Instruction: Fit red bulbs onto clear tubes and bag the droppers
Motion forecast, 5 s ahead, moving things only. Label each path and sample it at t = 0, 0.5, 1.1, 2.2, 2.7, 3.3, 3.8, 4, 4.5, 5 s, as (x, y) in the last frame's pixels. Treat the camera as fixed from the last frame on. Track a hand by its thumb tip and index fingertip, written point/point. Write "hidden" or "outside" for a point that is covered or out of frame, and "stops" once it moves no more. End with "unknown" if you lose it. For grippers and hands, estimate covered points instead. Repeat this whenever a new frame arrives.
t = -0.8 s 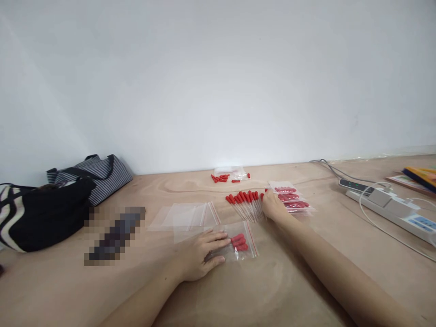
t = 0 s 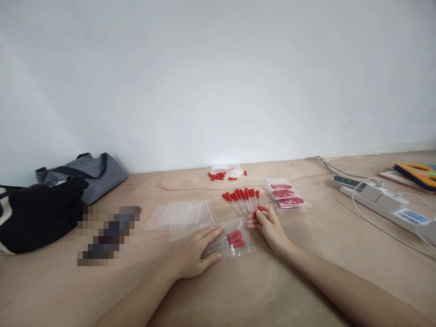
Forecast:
clear dropper with red bulb: (253, 214) (233, 229) hidden hidden hidden hidden hidden hidden hidden hidden
clear dropper with red bulb: (258, 201) (258, 201) (258, 201) (260, 202) (249, 216) (234, 229) hidden hidden hidden hidden
right hand: (255, 209)/(259, 209) (238, 221)/(238, 229) (236, 225)/(238, 228) (260, 196)/(260, 185) (254, 211)/(258, 211) (237, 226)/(240, 227) (238, 234)/(238, 227) (240, 245)/(235, 232) (237, 234)/(237, 230) (251, 226)/(251, 225)

